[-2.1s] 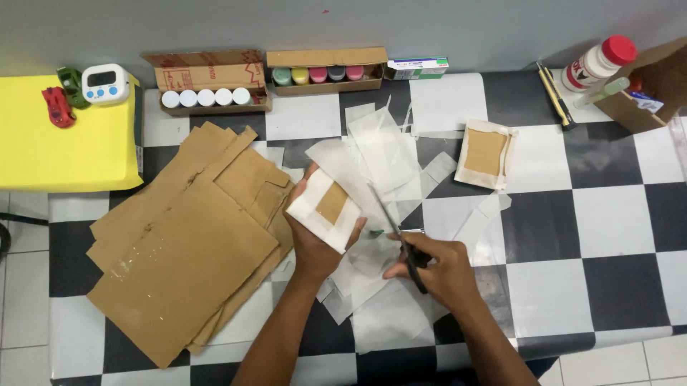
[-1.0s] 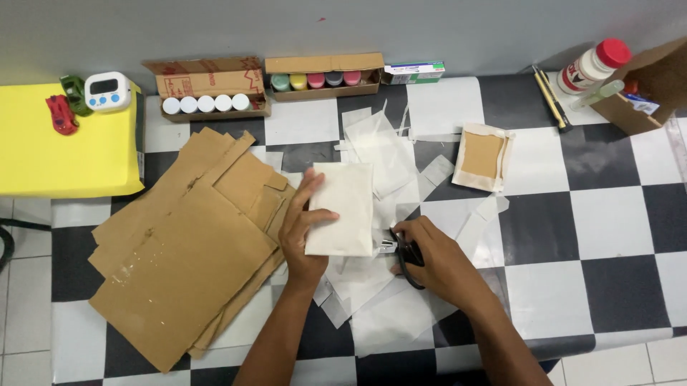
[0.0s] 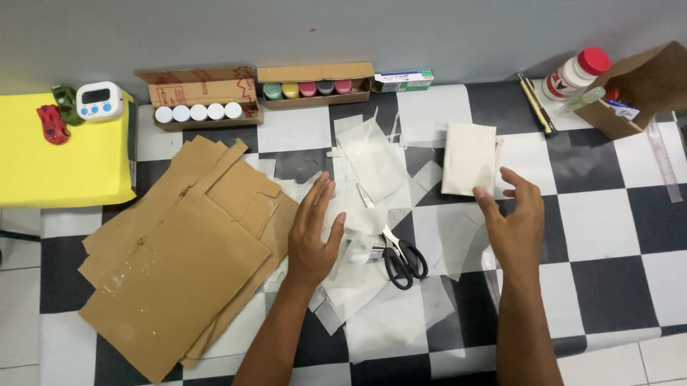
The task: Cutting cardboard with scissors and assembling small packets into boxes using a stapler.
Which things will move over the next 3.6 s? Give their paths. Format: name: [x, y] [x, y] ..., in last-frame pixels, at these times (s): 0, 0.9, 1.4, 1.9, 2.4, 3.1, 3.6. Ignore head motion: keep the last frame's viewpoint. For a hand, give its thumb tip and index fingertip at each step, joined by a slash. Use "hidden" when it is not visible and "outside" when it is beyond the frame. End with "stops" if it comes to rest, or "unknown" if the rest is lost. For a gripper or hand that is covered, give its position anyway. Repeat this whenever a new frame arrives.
larger white-wrapped cardboard packet: [470, 159] [482, 128] [498, 130] [525, 142] stops
small white-wrapped cardboard packet: [463, 156] [463, 156] [463, 156] [471, 138] [481, 130] [459, 134] [536, 124]
small white-wrapped cardboard packet: hidden hidden hidden hidden [448, 148] [481, 143] [503, 139]
left hand: [343, 212]/[334, 182] [348, 213]/[348, 189] [347, 213]/[350, 192] [348, 212]/[352, 193] [348, 212]/[353, 196] stops
right hand: [475, 189]/[504, 173] [459, 151]/[506, 118] [470, 146]/[521, 123] [441, 166]/[476, 144] [493, 138]/[516, 115] [434, 159]/[478, 134] [508, 147]/[552, 127]

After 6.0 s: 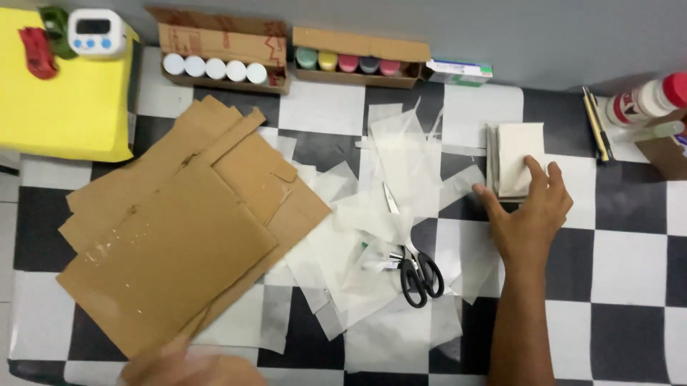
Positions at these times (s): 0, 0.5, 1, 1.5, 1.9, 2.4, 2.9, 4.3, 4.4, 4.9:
small white-wrapped cardboard packet: [521, 157] [480, 191] [444, 198] [485, 201] [495, 208] stops
paint-speckled cardboard sheet with a protruding strip: [170, 255] [166, 267] [292, 283] [311, 264] [306, 252] [453, 151] [356, 163] [348, 157] [343, 155] [335, 152]
left hand: [205, 371]/[231, 318] [267, 257]/[263, 237] [393, 368]/[401, 348] [386, 266]/[389, 209] [390, 230]/[358, 145] [358, 254]/[309, 221] [372, 223]/[381, 227] [364, 210]/[367, 204] [359, 208]/[360, 196] [349, 209]/[346, 193]
right hand: [480, 183]/[529, 156] [458, 224]/[495, 209] [432, 238]/[461, 209] [488, 229]/[517, 204] [488, 240]/[508, 223] [530, 243]/[527, 222] [470, 236]/[489, 215] [415, 285]/[421, 251] [414, 286]/[419, 249] [407, 292]/[413, 248]

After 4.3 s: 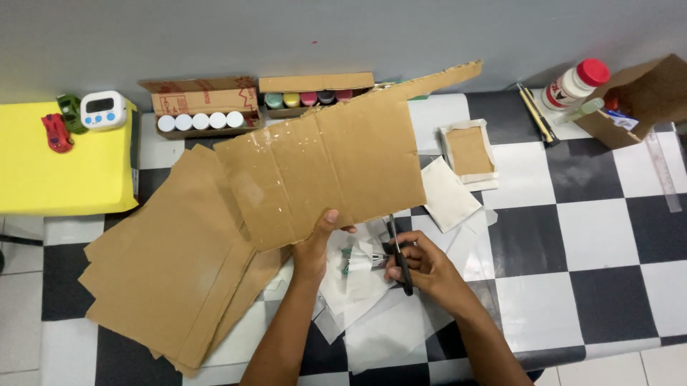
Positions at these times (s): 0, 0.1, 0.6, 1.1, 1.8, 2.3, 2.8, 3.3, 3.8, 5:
black-handled scissors: [398, 253] [399, 254] [396, 258] [382, 276] [417, 255] [398, 248] [388, 241] [385, 246] [385, 264] [385, 264]
paint-speckled cardboard sheet with a protruding strip: [324, 174] [321, 173] [315, 175] [324, 176] [251, 167] [236, 167] [243, 164] [245, 165] [251, 164] [253, 167]
green and white staple box: [406, 93] [406, 93] [406, 93] [406, 93] [406, 93] [406, 93] [406, 93] [406, 93] [406, 93] [397, 124]
left hand: [336, 213]/[338, 209] [334, 214]/[333, 203] [326, 216]/[322, 203] [325, 217]/[330, 218] [259, 213]/[259, 194] [243, 213]/[244, 192] [248, 213]/[250, 194] [249, 214]/[251, 193] [253, 206]/[254, 193] [253, 206]/[259, 192]
right hand: [388, 272]/[391, 243] [388, 275]/[391, 242] [383, 281]/[385, 242] [371, 301]/[371, 269] [407, 280]/[404, 236] [406, 276]/[399, 238] [403, 267]/[400, 232] [400, 270]/[398, 237] [398, 174]/[395, 158] [408, 135]/[402, 113]

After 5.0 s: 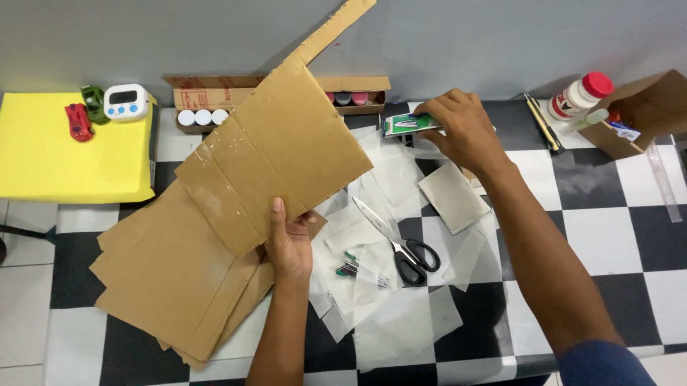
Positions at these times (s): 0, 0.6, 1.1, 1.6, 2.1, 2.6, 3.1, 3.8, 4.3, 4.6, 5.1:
black-handled scissors: [399, 244] [399, 244] [399, 244] [399, 244] [399, 244] [400, 237] [405, 241] [397, 267] [405, 285] [418, 280] [426, 281]
paint-speckled cardboard sheet with a protruding strip: [275, 158] [293, 162] [316, 169] [324, 169] [337, 169] [300, 160] [285, 153] [304, 154] [320, 161] [354, 174] [364, 182]
green and white staple box: [413, 123] [441, 114] stops
left hand: [274, 196]/[279, 183] [306, 205]/[303, 191] [347, 216]/[349, 214] [348, 216]/[350, 216] [352, 219]/[354, 221] [329, 212]/[324, 204] [316, 205]/[304, 193] [329, 209]/[327, 208] [350, 220]/[352, 228] [381, 236]/[381, 255] [388, 239]/[384, 264]
right hand: [423, 135]/[418, 113] [436, 142]/[409, 136] [399, 205]/[405, 181] [407, 200]/[415, 179] [384, 217]/[391, 203] [402, 250]/[403, 235] [413, 271]/[415, 246] [400, 303]/[387, 267] [414, 339]/[389, 277] [419, 329]/[393, 268] [416, 315]/[398, 266]

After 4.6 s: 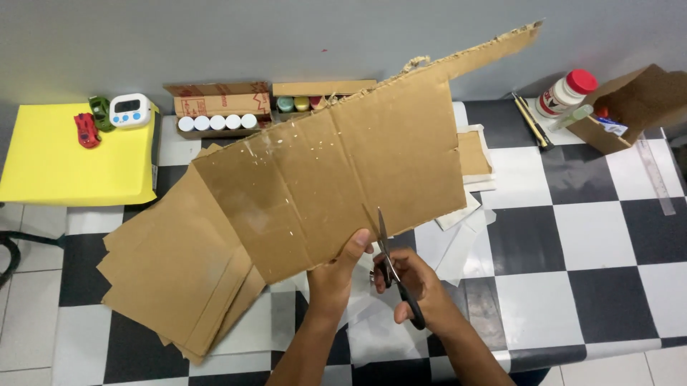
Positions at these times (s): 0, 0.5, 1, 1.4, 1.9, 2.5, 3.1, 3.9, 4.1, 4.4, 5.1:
black-handled scissors: [393, 270] [400, 271] [399, 271] [392, 269] [392, 268] [390, 266] [391, 266] [391, 259] [396, 258] [391, 254] [398, 252]
paint-speckled cardboard sheet with a protruding strip: [337, 174] [346, 181] [348, 181] [338, 185] [341, 185] [338, 182] [342, 189] [344, 194] [350, 198] [345, 197] [352, 201]
left hand: [363, 232]/[364, 250] [370, 234]/[367, 259] [373, 236]/[368, 261] [359, 222]/[364, 246] [364, 219]/[367, 244] [361, 220]/[363, 236] [361, 225]/[364, 245] [365, 228]/[353, 217] [371, 232]/[369, 252] [367, 233]/[348, 213] [365, 235]/[336, 211]
right hand: [399, 319]/[378, 264] [396, 306]/[382, 262] [389, 301]/[383, 266] [382, 300]/[381, 270] [379, 299]/[383, 272] [373, 298]/[381, 273] [373, 300]/[382, 278] [373, 290]/[384, 275] [378, 290]/[381, 266] [375, 285]/[383, 269] [382, 282]/[388, 265]

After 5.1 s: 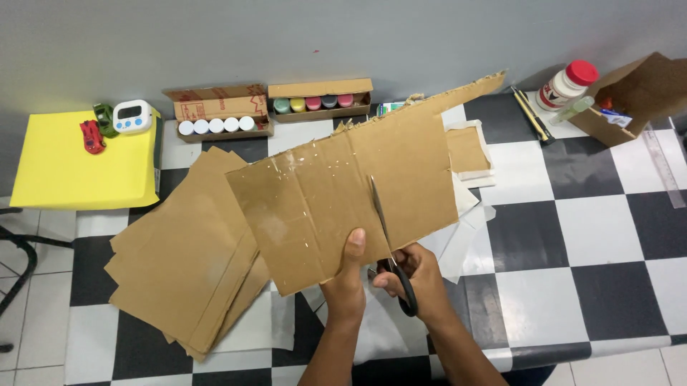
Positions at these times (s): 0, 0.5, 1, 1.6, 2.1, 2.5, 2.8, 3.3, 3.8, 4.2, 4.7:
black-handled scissors: [391, 249] [391, 246] [393, 241] [373, 240] [373, 262] [418, 222] stops
paint-speckled cardboard sheet with a protruding strip: [345, 199] [352, 202] [361, 203] [343, 204] [266, 162] [288, 178] [302, 186] stops
small blue and white box: [617, 119] [617, 119] [617, 119] [617, 119] [617, 119] [617, 119] [617, 119] [617, 119] [624, 110] [654, 96] [441, 163]
left hand: [358, 232]/[330, 210] [362, 236]/[337, 214] [366, 240]/[336, 213] [341, 237]/[323, 221] [265, 211]/[261, 188] [283, 203]/[267, 194] [296, 210]/[283, 200] [296, 212]/[274, 199] [297, 212]/[272, 199] [297, 211]/[275, 199] [297, 213]/[281, 200]
right hand: [376, 279]/[384, 262] [374, 272]/[391, 259] [378, 267]/[399, 272] [364, 282]/[362, 259] [368, 294]/[373, 248] [422, 243]/[424, 215] [415, 238]/[415, 216] [631, 107]/[639, 92] [616, 120]/[628, 113] [651, 115]/[654, 114] [445, 171]/[443, 160]

